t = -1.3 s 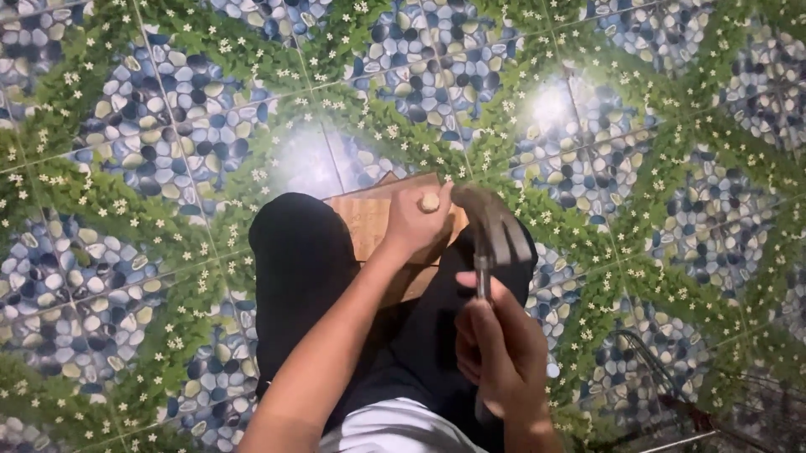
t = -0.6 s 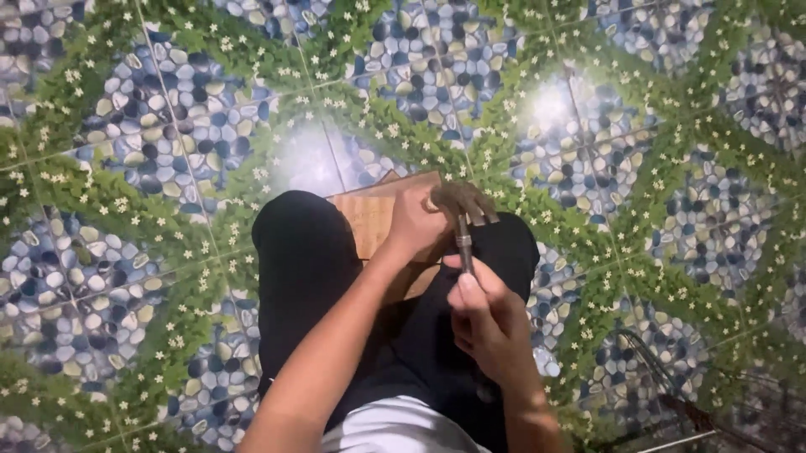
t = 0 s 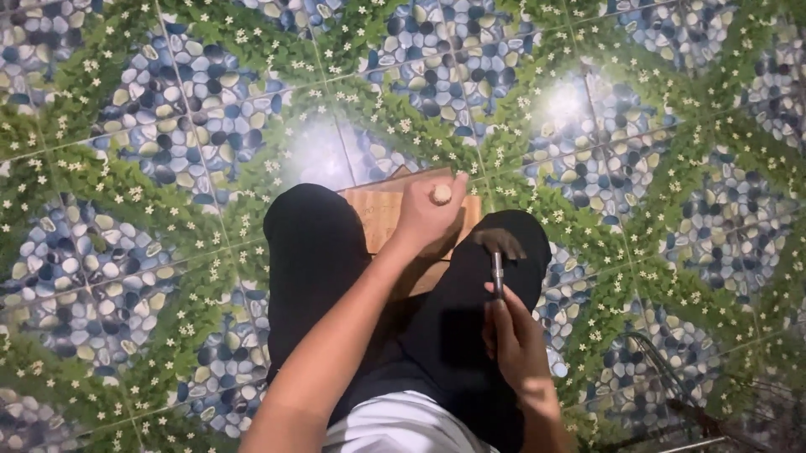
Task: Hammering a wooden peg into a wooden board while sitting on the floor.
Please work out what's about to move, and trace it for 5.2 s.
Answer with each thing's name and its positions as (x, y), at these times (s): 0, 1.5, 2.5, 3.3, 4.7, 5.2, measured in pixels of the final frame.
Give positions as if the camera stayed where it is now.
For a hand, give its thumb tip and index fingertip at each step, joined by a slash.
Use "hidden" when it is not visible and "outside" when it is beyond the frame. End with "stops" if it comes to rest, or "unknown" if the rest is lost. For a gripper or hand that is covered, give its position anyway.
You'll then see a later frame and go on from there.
claw hammer: (497, 277) (501, 214) (518, 228) (527, 228) (510, 223) (502, 238)
left hand: (464, 177)/(435, 208) (465, 194)/(450, 207) (466, 188)/(455, 203) (471, 198)/(452, 214) (475, 197)/(444, 211) (465, 211)/(445, 215)
right hand: (500, 304)/(483, 286) (497, 232)/(494, 203) (509, 239)/(511, 217) (524, 239)/(528, 212) (504, 237)/(507, 219) (506, 247)/(505, 229)

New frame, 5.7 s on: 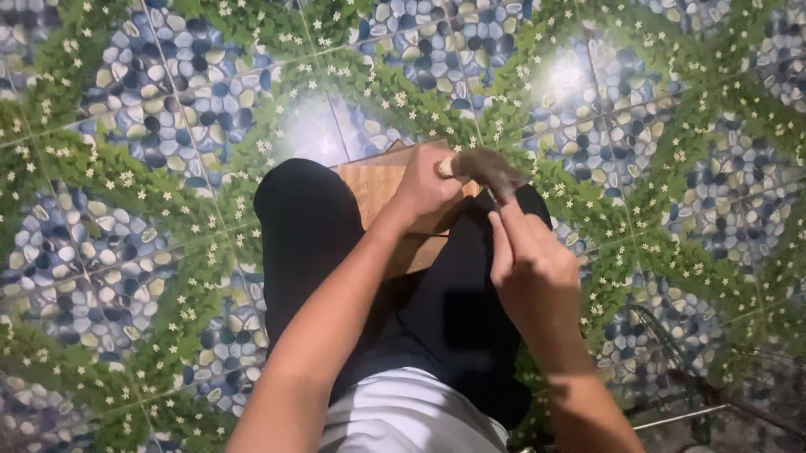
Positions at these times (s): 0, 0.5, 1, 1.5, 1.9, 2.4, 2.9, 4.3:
claw hammer: (497, 206) (504, 216) (509, 219) (519, 223) (525, 234) (525, 227) (507, 208) (513, 210)
wooden-handled chisel (peg-like): (443, 170) (446, 184) (430, 173) (411, 165) (413, 167) (425, 170) (425, 166) (438, 169)
left hand: (465, 180)/(444, 185) (476, 193)/(455, 192) (466, 177)/(443, 182) (441, 138)/(429, 175) (451, 145)/(432, 181) (459, 158)/(435, 186) (450, 141)/(437, 178) (466, 152)/(447, 180)
right hand: (502, 215)/(501, 201) (500, 224)/(503, 203) (506, 226)/(511, 209) (516, 238)/(524, 214) (522, 248)/(529, 222) (525, 244)/(532, 218) (498, 217)/(506, 204) (507, 221)/(514, 221)

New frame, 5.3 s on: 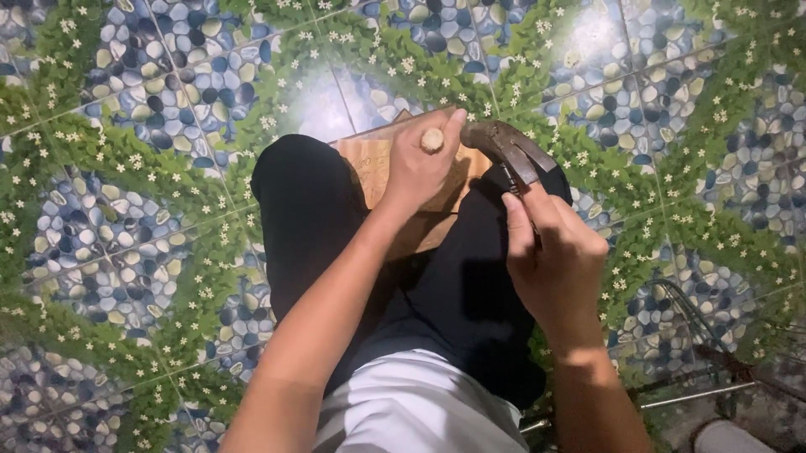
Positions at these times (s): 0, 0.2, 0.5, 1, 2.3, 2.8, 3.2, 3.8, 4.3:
claw hammer: (518, 187) (514, 186) (510, 193) (492, 184) (476, 179) (504, 205) (484, 174) (484, 187) (471, 187)
wooden-handled chisel (peg-like): (431, 143) (430, 139) (429, 140) (442, 147) (423, 145) (426, 142) (430, 137) (411, 143) (416, 146)
left hand: (460, 112)/(443, 154) (461, 113)/(449, 151) (463, 115)/(451, 148) (475, 149)/(465, 146) (462, 130)/(459, 119) (462, 138)/(456, 110) (455, 134)/(464, 116) (434, 114)/(416, 153) (443, 116)/(436, 152)
right hand: (515, 197)/(518, 181) (506, 193)/(509, 185) (502, 206)/(509, 223) (497, 201)/(499, 190) (488, 189)/(477, 168) (498, 203)/(489, 201) (499, 184)/(487, 154) (497, 200)/(485, 173) (483, 197)/(471, 169)

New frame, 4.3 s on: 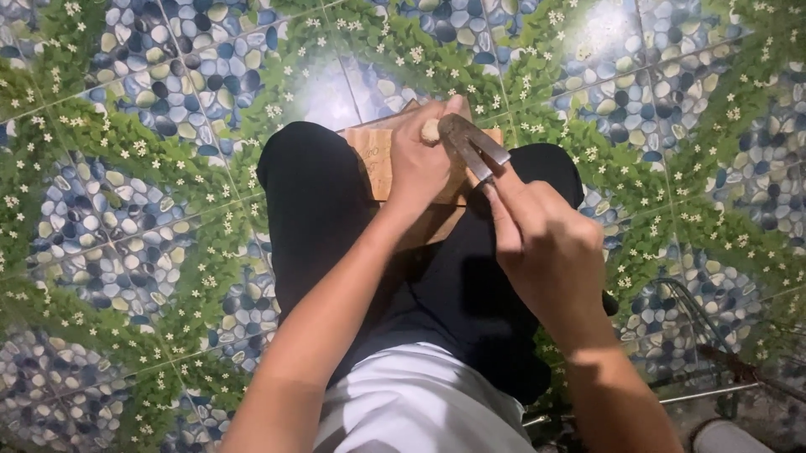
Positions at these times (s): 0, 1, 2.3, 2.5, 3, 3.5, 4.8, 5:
claw hammer: (486, 177) (495, 178) (549, 219) (547, 210) (484, 186) (547, 185) (566, 222) (565, 231)
wooden-handled chisel (peg-like): (429, 135) (434, 132) (414, 125) (428, 131) (437, 127) stops
left hand: (459, 105)/(450, 142) (464, 108)/(453, 135) (440, 93)/(421, 136) (456, 101)/(442, 141) (466, 101)/(452, 140) (465, 105)/(442, 142) (464, 96)/(449, 135) (462, 96)/(451, 135)
right hand: (498, 189)/(486, 159) (506, 189)/(495, 174) (547, 235)/(554, 208) (546, 227)/(554, 199) (502, 197)/(499, 155) (530, 196)/(534, 162) (564, 238)/(572, 209) (562, 251)/(573, 224)

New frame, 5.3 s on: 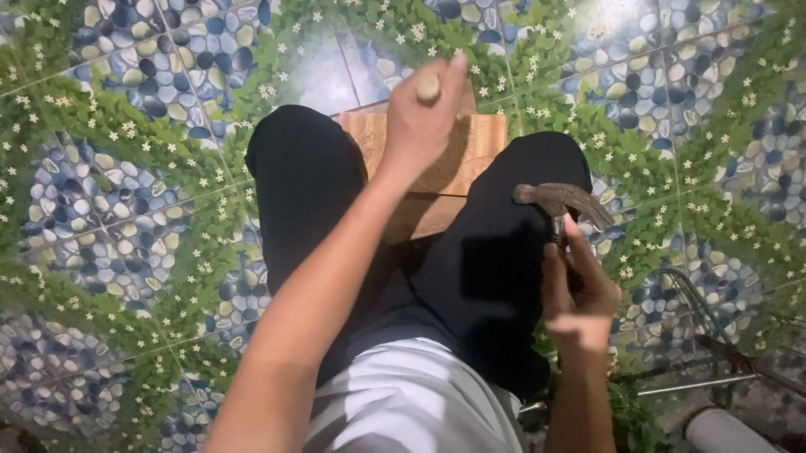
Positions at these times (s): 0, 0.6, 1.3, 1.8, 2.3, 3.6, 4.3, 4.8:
claw hammer: (559, 234) (550, 147) outside outside (552, 5) outside outside outside
wooden-handled chisel (peg-like): (428, 92) (442, 39) (443, 44) (457, 59) stops
left hand: (458, 60)/(448, 104) (470, 2)/(461, 44) outside/(460, 31) (495, 23)/(478, 49) (489, 37)/(471, 68) (493, 31)/(473, 53) stops
right hand: (551, 252)/(569, 221) (545, 158)/(561, 124) outside outside (558, 22)/outside outside outside outside

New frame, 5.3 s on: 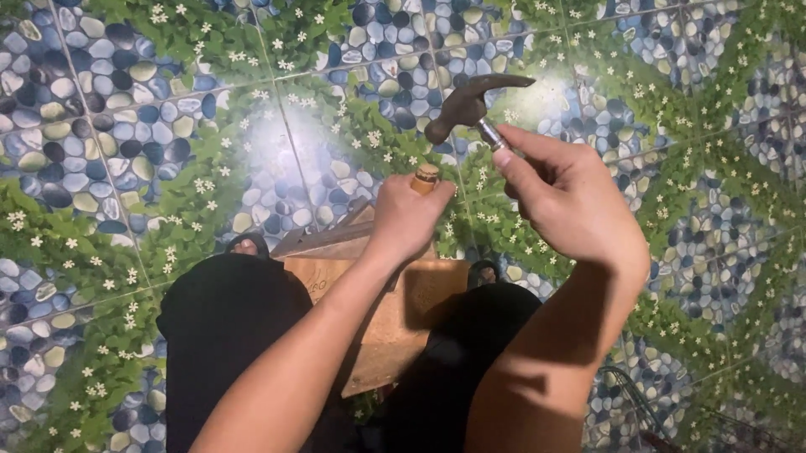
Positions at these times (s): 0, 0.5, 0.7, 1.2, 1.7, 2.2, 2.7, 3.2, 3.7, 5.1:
claw hammer: (495, 141) (487, 157) (500, 138) (484, 143) (478, 149) (482, 147) (490, 139) (499, 133) (494, 132) (473, 141)
wooden-handled chisel (peg-like): (416, 209) (411, 210) (408, 207) (402, 203) (404, 205) (404, 204) (408, 205) (399, 198) stops
left hand: (451, 188)/(431, 209) (446, 185)/(430, 206) (444, 182)/(428, 203) (442, 172)/(427, 197) (439, 173)/(419, 196) (439, 172)/(418, 196) (450, 179)/(434, 201) (428, 171)/(406, 192) (423, 169)/(399, 192) (432, 169)/(409, 193)
right hand: (498, 167)/(486, 130) (496, 174)/(468, 150) (502, 165)/(484, 133) (492, 170)/(473, 143) (484, 166)/(468, 143) (491, 162)/(475, 136) (496, 155)/(486, 132) (504, 151)/(491, 125) (498, 149)/(480, 126) (482, 154)/(465, 133)

